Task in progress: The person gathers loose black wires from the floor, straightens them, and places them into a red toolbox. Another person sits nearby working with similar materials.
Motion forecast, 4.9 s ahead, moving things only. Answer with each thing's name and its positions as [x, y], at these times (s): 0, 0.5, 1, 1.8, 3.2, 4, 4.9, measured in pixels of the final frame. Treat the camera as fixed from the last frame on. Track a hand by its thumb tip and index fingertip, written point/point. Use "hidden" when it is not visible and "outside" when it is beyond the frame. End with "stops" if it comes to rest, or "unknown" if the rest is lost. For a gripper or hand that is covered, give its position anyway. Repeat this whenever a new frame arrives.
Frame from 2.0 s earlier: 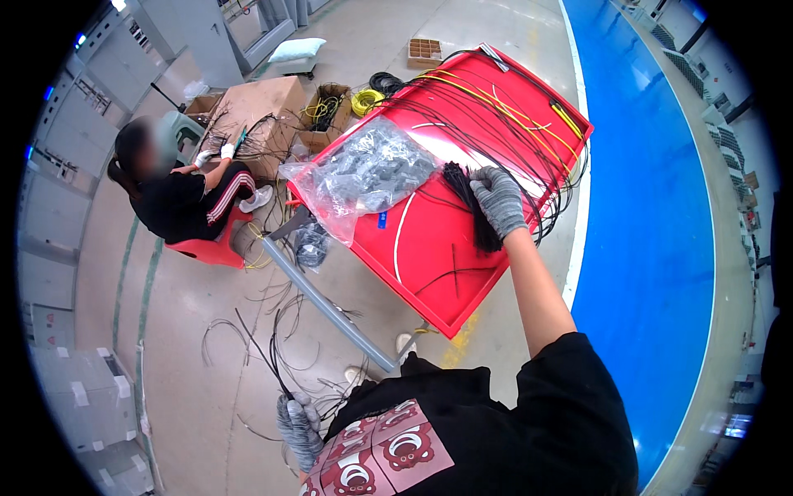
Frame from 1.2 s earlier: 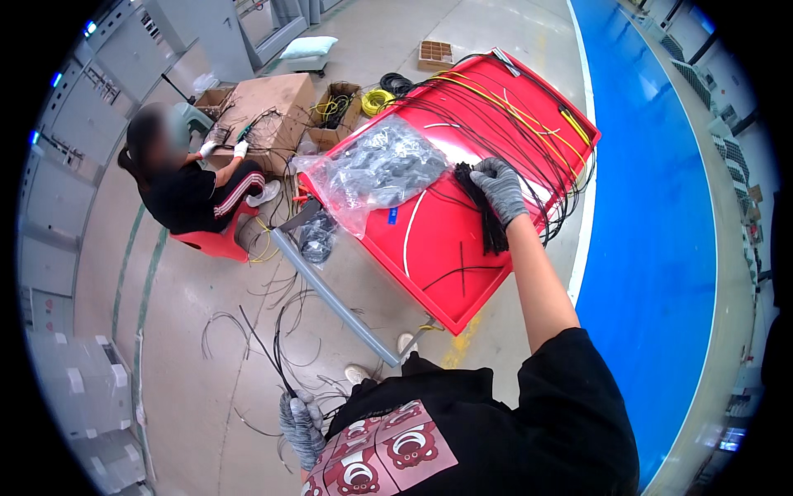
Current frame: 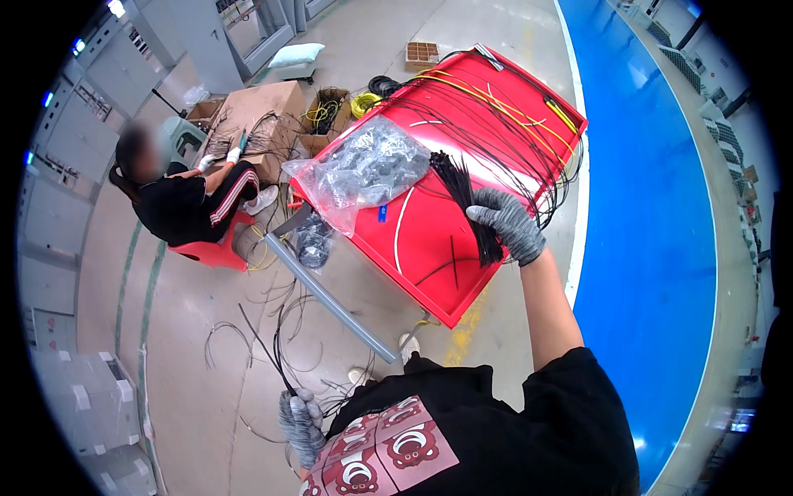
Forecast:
bundle of black zip ties: [472, 211] [419, 238] [424, 243] [422, 254] [417, 254] [422, 246] [422, 245]
bunch of black wires: [287, 384] [292, 339] [318, 304] [364, 302] [377, 294] [355, 303] [373, 293]
left hand: [292, 396]/[302, 395] [294, 349]/[309, 348] [318, 313]/[335, 313] [377, 307]/[383, 304] [400, 293]/[396, 291] [377, 301]/[370, 294] [397, 290]/[393, 283]
right hand: [469, 212]/[466, 203] [420, 253]/[421, 236] [427, 237]/[421, 236] [436, 251]/[414, 245] [431, 264]/[413, 244] [418, 254]/[413, 240] [413, 254]/[409, 253]

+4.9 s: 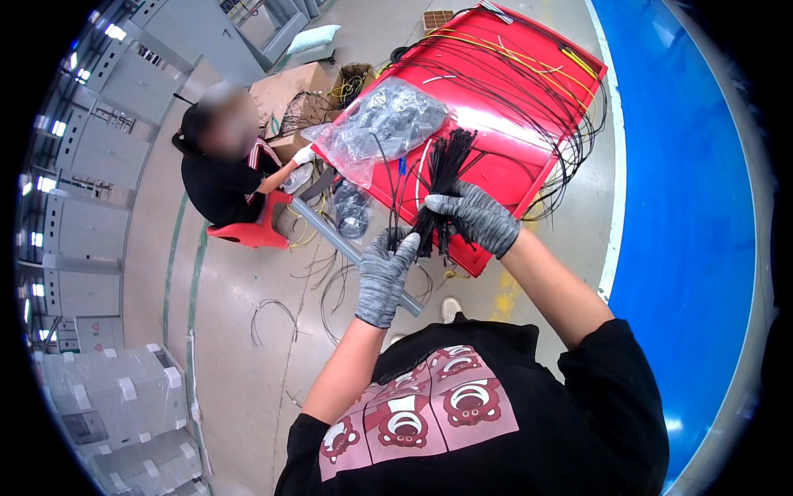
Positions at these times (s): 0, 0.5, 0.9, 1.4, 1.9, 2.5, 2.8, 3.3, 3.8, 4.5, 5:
bundle of black zip ties: [440, 192] [440, 193] [431, 196] [411, 205] [406, 219] [403, 222] [405, 226] [396, 226] [386, 234] [389, 241] [394, 245]
bunch of black wires: [393, 242] [380, 236] [370, 227] [382, 203] [377, 210] [378, 213] [343, 212] [318, 201] [335, 201] [341, 206] [346, 210]
left hand: [416, 237]/[413, 231] [399, 232]/[403, 229] [391, 222]/[395, 218] [416, 197]/[400, 199] [407, 208]/[396, 189] [406, 211]/[397, 202] [359, 202]/[358, 195] [330, 191]/[345, 186] [351, 197]/[349, 177] [358, 202]/[359, 186] [369, 206]/[365, 193]
right hand: [429, 199]/[428, 200] [430, 200]/[430, 197] [430, 210]/[427, 202] [417, 228]/[414, 211] [419, 228]/[408, 219] [418, 234]/[409, 215] [420, 238]/[411, 232] [425, 236]/[415, 234] [423, 243]/[414, 239] [435, 233]/[417, 239] [436, 233]/[418, 238]

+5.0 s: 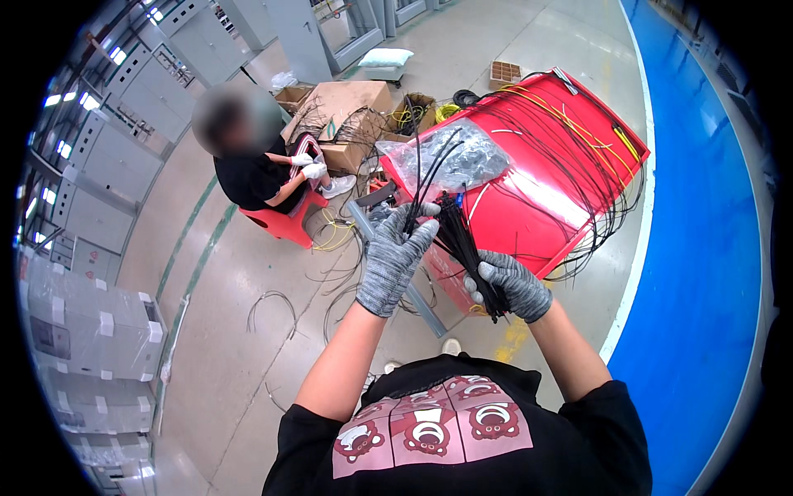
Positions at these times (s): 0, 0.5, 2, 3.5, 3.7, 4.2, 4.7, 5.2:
bundle of black zip ties: [471, 257] [473, 258] [516, 236] stops
bunch of black wires: [410, 223] [412, 226] [351, 250] [265, 329] [265, 328] [261, 330] [260, 327] [251, 330]
left hand: [432, 225]/[431, 213] [436, 234]/[432, 229] [373, 247]/[375, 240] [260, 334]/[269, 330] [264, 338]/[269, 329] [266, 337]/[264, 324] [274, 339]/[264, 321] [259, 339]/[270, 334]
right hand: [485, 263]/[465, 265] [479, 270]/[458, 274] [514, 247]/[521, 223] [280, 333]/[277, 325] [262, 344]/[264, 337] [265, 342]/[271, 340] [250, 338]/[252, 325] [256, 353]/[254, 342]

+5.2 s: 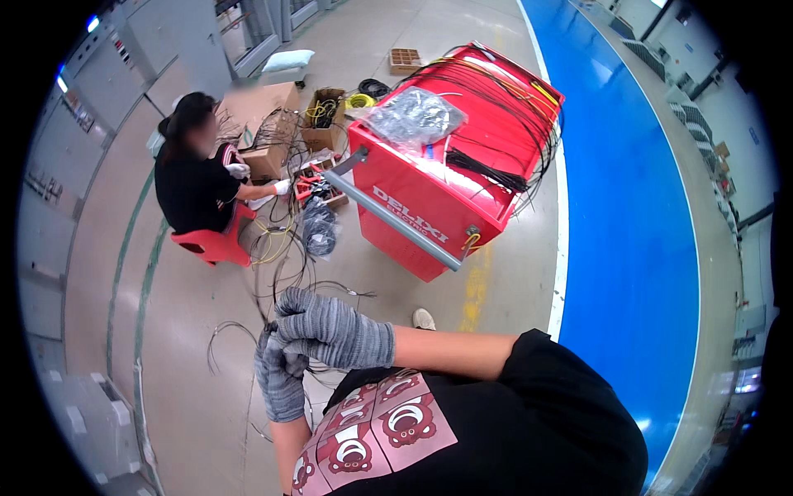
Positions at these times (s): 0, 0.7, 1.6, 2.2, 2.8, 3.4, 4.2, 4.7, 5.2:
bunch of black wires: [268, 327] [311, 317] outside [419, 488] hidden hidden hidden hidden hidden
long black wires with white labels: [289, 328] [289, 328] [289, 328] [289, 328] [289, 328] [297, 310] [284, 330] [312, 346] [336, 336]
single black zip tie: hidden hidden outside [424, 472] hidden hidden hidden hidden hidden
left hand: [277, 339]/[285, 330] [321, 319]/[316, 314] outside [420, 488]/[423, 489] [379, 389]/[374, 389] [371, 383]/[367, 381] [293, 367]/[303, 362] [298, 405]/[304, 399] [318, 399]/[326, 396]
right hand: [291, 348]/[284, 334] [361, 350]/[344, 345] [292, 486]/outside [202, 411]/[184, 401] [366, 298]/[367, 296] [370, 296]/[372, 293] [299, 365]/[295, 368] [293, 385]/[293, 389] [310, 380]/[309, 387]

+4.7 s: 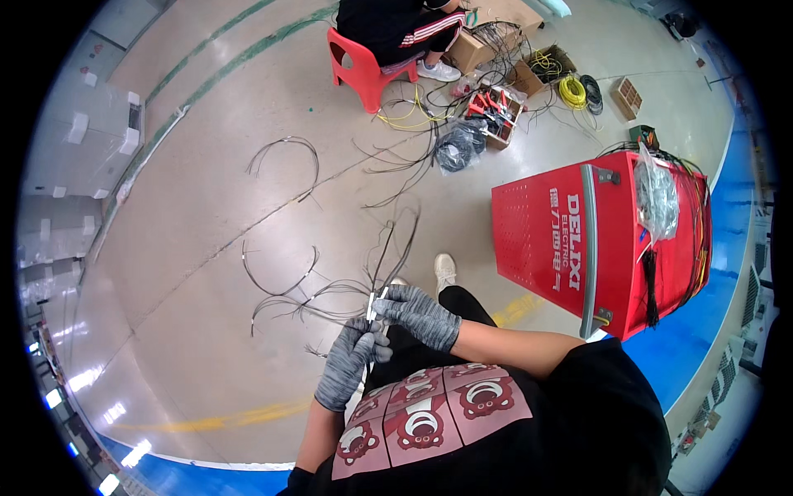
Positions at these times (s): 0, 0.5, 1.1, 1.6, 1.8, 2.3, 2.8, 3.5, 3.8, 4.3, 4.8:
long black wires with white labels: [394, 254] [424, 268] [418, 262] [422, 252] [413, 275] [397, 266] [394, 251] [422, 236] [460, 241] [446, 193] [498, 236]
left hand: [370, 330]/[378, 327] [396, 342]/[401, 341] [408, 350]/[418, 345] [397, 357]/[398, 346] [384, 370]/[382, 359] [336, 386]/[339, 380] [312, 395]/[313, 387] [303, 378]/[293, 368] [300, 313]/[293, 295] [531, 284]/[536, 266] [594, 344]/[579, 334]
right hand: [378, 303]/[369, 303] [406, 320]/[395, 322] [419, 334]/[397, 328] [422, 316]/[404, 320] [431, 280]/[413, 284] [454, 192]/[441, 196] [514, 116]/[497, 113] [590, 98]/[581, 97] [537, 178]/[512, 186] [494, 316]/[484, 305] [626, 332]/[612, 332]

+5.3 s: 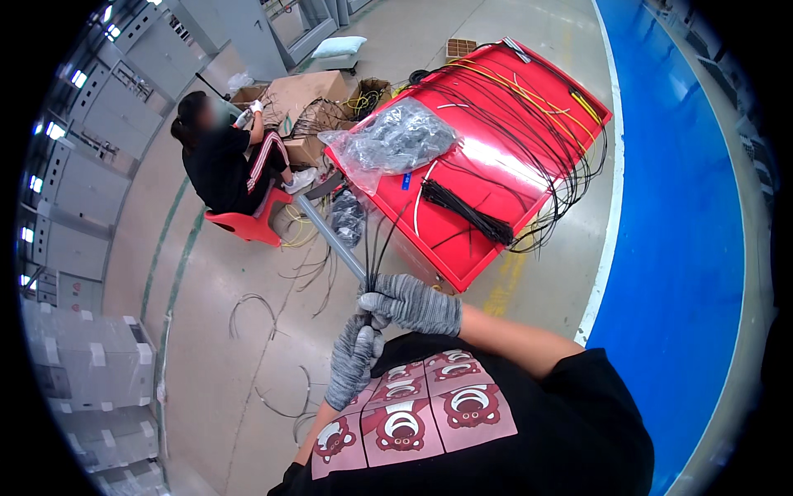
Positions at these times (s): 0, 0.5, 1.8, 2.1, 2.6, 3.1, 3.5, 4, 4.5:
bundle of black zip ties: [468, 212] [468, 212] [400, 249] [396, 258] [389, 263] [386, 266] stops
long black wires with white labels: [369, 295] [312, 322] [337, 278] [331, 279] [322, 291] [331, 285] stops
left hand: [365, 326]/[377, 325] [314, 327]/[325, 325] [353, 270]/[352, 260] [349, 268]/[337, 255] [338, 276]/[328, 268] [345, 270]/[337, 254] [351, 267]/[344, 255] [349, 264]/[344, 261] [350, 271]/[341, 263]
right hand: [364, 300]/[362, 307] [469, 220]/[478, 199] [405, 266]/[405, 244] [403, 275]/[401, 252] [405, 276]/[395, 255] stops

